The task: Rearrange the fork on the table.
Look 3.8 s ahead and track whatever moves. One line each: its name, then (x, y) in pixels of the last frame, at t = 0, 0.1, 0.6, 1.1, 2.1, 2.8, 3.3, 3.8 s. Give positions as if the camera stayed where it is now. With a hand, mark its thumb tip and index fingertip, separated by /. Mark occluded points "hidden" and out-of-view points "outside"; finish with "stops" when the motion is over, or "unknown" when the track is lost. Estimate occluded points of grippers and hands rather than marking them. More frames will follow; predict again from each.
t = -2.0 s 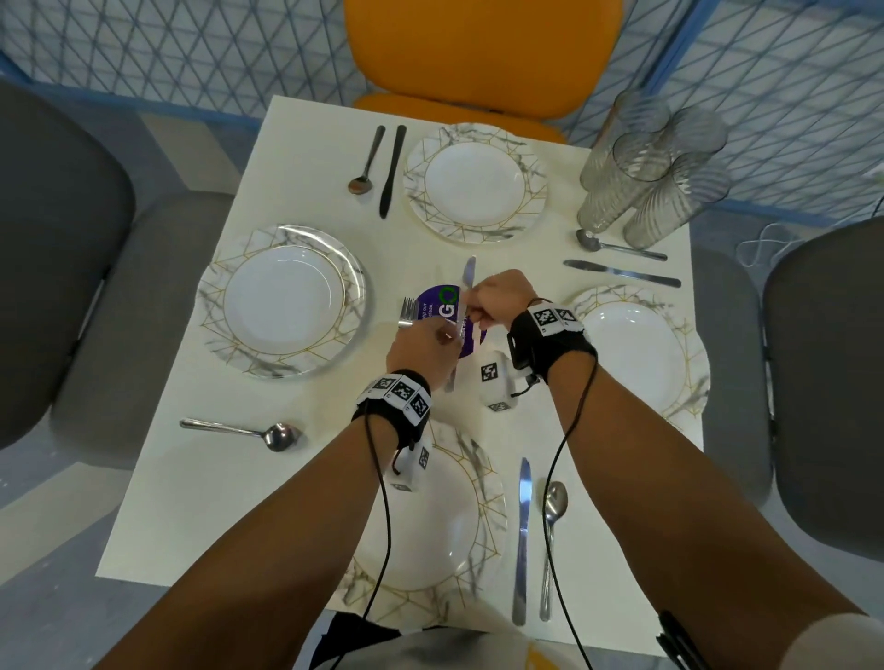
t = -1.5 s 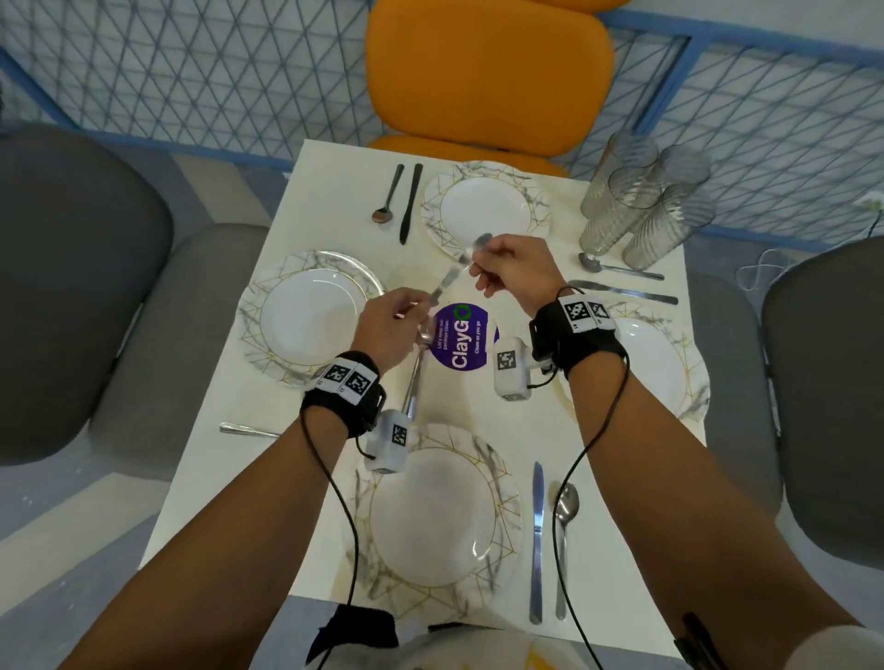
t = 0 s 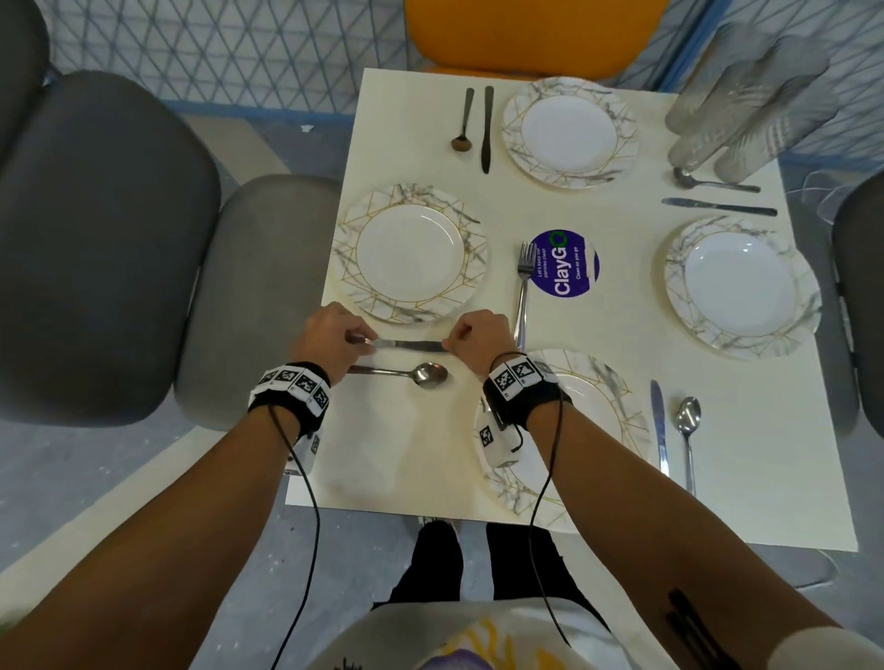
silver table knife: (401, 344) (400, 345) (400, 346) (433, 311) stops
silver fork: hidden hidden hidden hidden hidden (530, 197) (466, 169) (430, 156)
silver fork: (524, 293) (524, 293) (524, 293) (524, 293) (535, 260) (512, 210) (417, 175) (358, 218)
left hand: (372, 348)/(374, 340) (373, 351)/(375, 342) (372, 351)/(375, 344) (431, 279)/(427, 285) (539, 264)/(533, 266) (522, 205)/(518, 207) (421, 168)/(423, 170) (358, 208)/(365, 214)
right hand: (445, 340)/(452, 345) (444, 341)/(452, 345) (447, 341)/(452, 345) (500, 285)/(503, 291) (552, 227)/(549, 229) (588, 147)/(582, 145) (532, 141)/(526, 140) (479, 158)/(474, 159)

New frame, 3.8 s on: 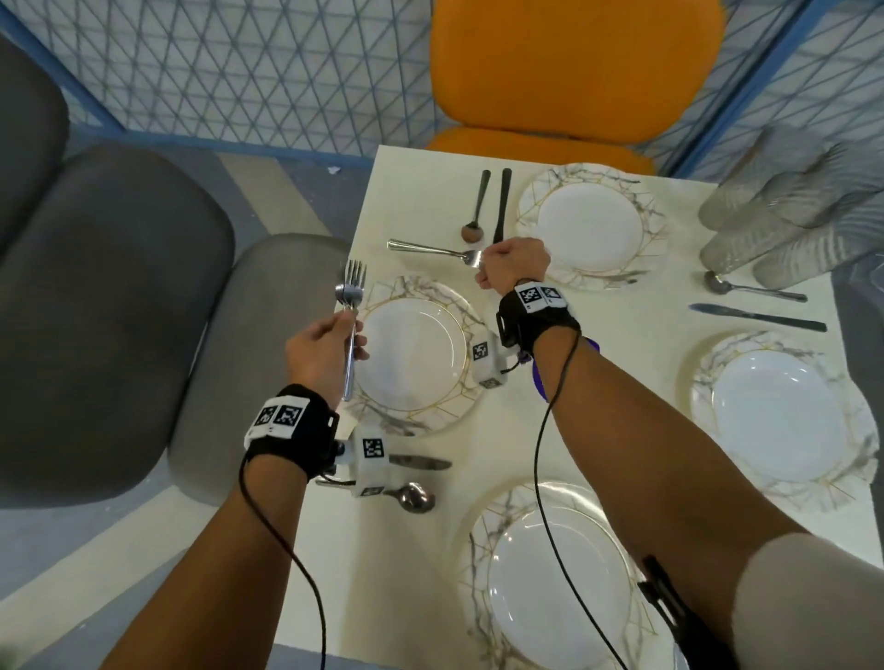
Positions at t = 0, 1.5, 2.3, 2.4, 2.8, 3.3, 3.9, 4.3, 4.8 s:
silver fork: (437, 251) (417, 264) stops
silver fork: hidden hidden (638, 278) (637, 282) (693, 231) (662, 244) (666, 243) (670, 236) (675, 222)
silver fork: (351, 326) (460, 327) (680, 290) (696, 280) (698, 265) (622, 293) (627, 291) (624, 289) (624, 279)
left hand: (350, 317)/(358, 324) (456, 308)/(460, 316) (612, 261)/(611, 272) (623, 253)/(622, 266) (622, 252)/(622, 265) (562, 291)/(564, 300) (569, 290)/(569, 298) (566, 288)/(567, 296) (564, 281)/(566, 288)
right hand: (488, 260)/(482, 261) (479, 271)/(481, 267) (719, 306)/(723, 299) (704, 321)/(705, 311) (720, 294)/(720, 287) (681, 263)/(686, 281) (671, 282)/(687, 275) (677, 302)/(671, 271) (688, 274)/(680, 257)

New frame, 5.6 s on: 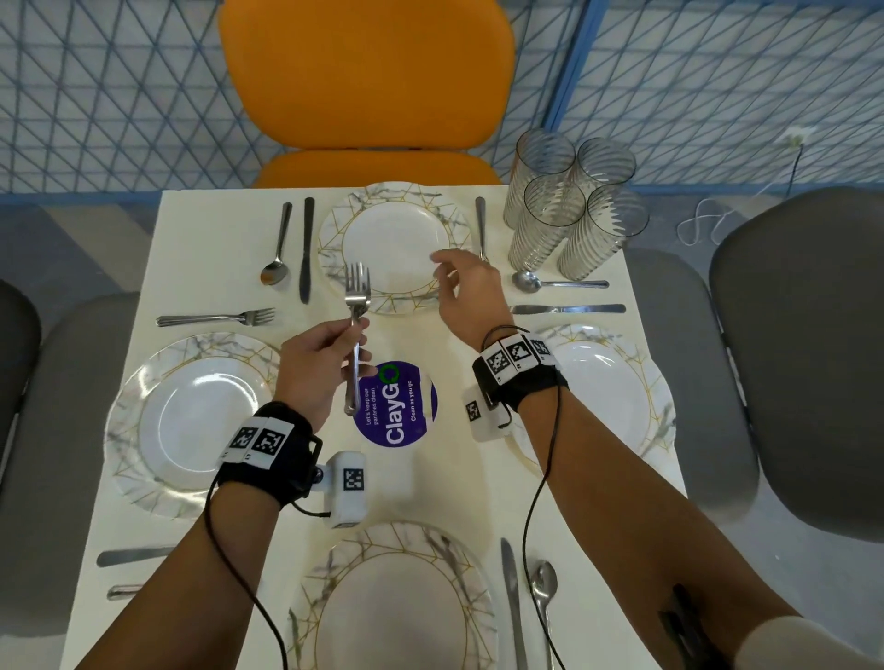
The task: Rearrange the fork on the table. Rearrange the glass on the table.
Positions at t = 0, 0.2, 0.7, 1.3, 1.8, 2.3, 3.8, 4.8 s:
silver fork: hidden (368, 347) (451, 453) (584, 542) (599, 527) (592, 510) stops
silver fork: (355, 336) (366, 356) (404, 417) (512, 421) (527, 484) (522, 482) (253, 636) (266, 657)
left hand: (354, 334)/(365, 329) (369, 343)/(381, 341) (407, 425)/(418, 431) (510, 451)/(510, 458) (536, 513)/(527, 509) (541, 518)/(534, 522) (249, 643)/(245, 645) (261, 656)/outside
right hand: (447, 277)/(436, 259) (387, 287)/(389, 279) (498, 372)/(494, 374) (558, 501)/(556, 484) (634, 518)/(648, 518) (623, 500)/(637, 489) (263, 569)/(265, 572) (266, 566)/(275, 567)

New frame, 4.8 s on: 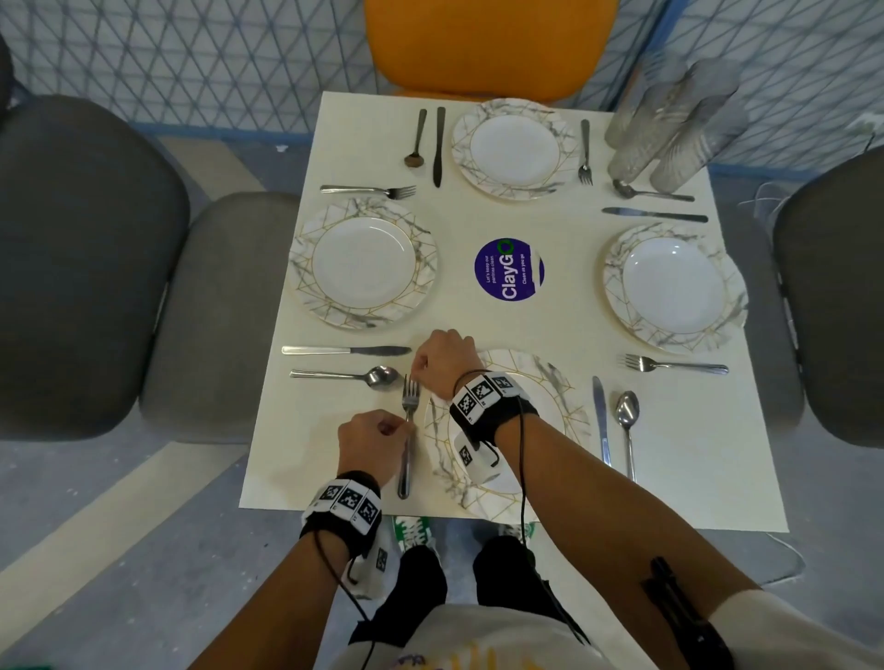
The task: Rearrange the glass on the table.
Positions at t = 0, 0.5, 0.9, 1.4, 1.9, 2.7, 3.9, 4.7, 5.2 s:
ribbed clear glass: (648, 135) (648, 135) (648, 135) (648, 135) (653, 131) (558, 141) (482, 177) (477, 208) (462, 220)
ribbed clear glass: (698, 146) (698, 146) (698, 146) (698, 146) (696, 141) (654, 149) (585, 175) stops
left hand: (411, 422)/(410, 431) (424, 347)/(422, 363) (604, 197)/(605, 202) (684, 130)/(648, 84) (689, 130)/(649, 94) (601, 127)/(548, 93) (515, 163)/(464, 130) (506, 204)/(466, 165) (492, 216)/(453, 176)
right hand: (413, 365)/(417, 370) (476, 314)/(472, 313) (656, 194)/(647, 193) (716, 131)/(765, 91) (696, 141)/(733, 113) (653, 148)/(700, 113) (575, 173)/(629, 119) (486, 225)/(503, 171) (551, 187)/(553, 156)

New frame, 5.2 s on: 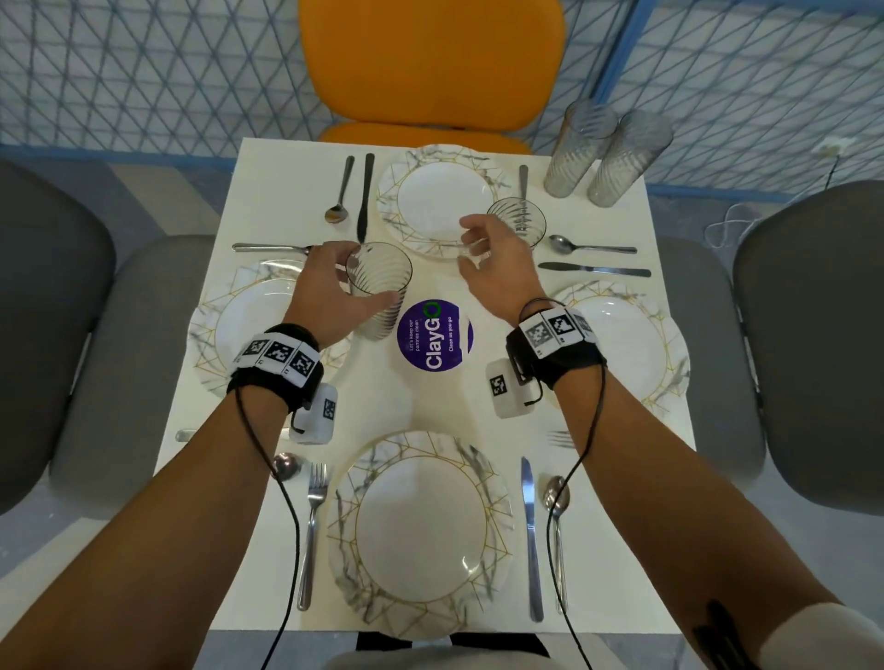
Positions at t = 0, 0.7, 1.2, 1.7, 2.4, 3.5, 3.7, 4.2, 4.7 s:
ribbed clear glass: (377, 287) (373, 331) hidden hidden (379, 336) stops
ribbed clear glass: (577, 148) (577, 148) (577, 148) (577, 148) (589, 131) (379, 215) (371, 236) (381, 242) (379, 242)
ribbed clear glass: (628, 159) (628, 159) (628, 159) (628, 159) (633, 152) (512, 360) (509, 366) (511, 358) (507, 345)
left hand: (395, 295)/(356, 248) (396, 353)/(365, 287) (562, 138)/(550, 118) (605, 158)/(601, 80) (613, 126)/(601, 55) (407, 218)/(348, 165) (391, 248)/(340, 191) (403, 256)/(357, 202) (408, 241)/(338, 190)
right hand: (462, 261)/(464, 227) (554, 227)/(544, 208) (643, 154)/(662, 119) (630, 166)/(671, 100) (638, 158)/(684, 114) (501, 392)/(543, 327) (494, 400)/(528, 327) (502, 389)/(526, 318) (499, 376)/(525, 304)

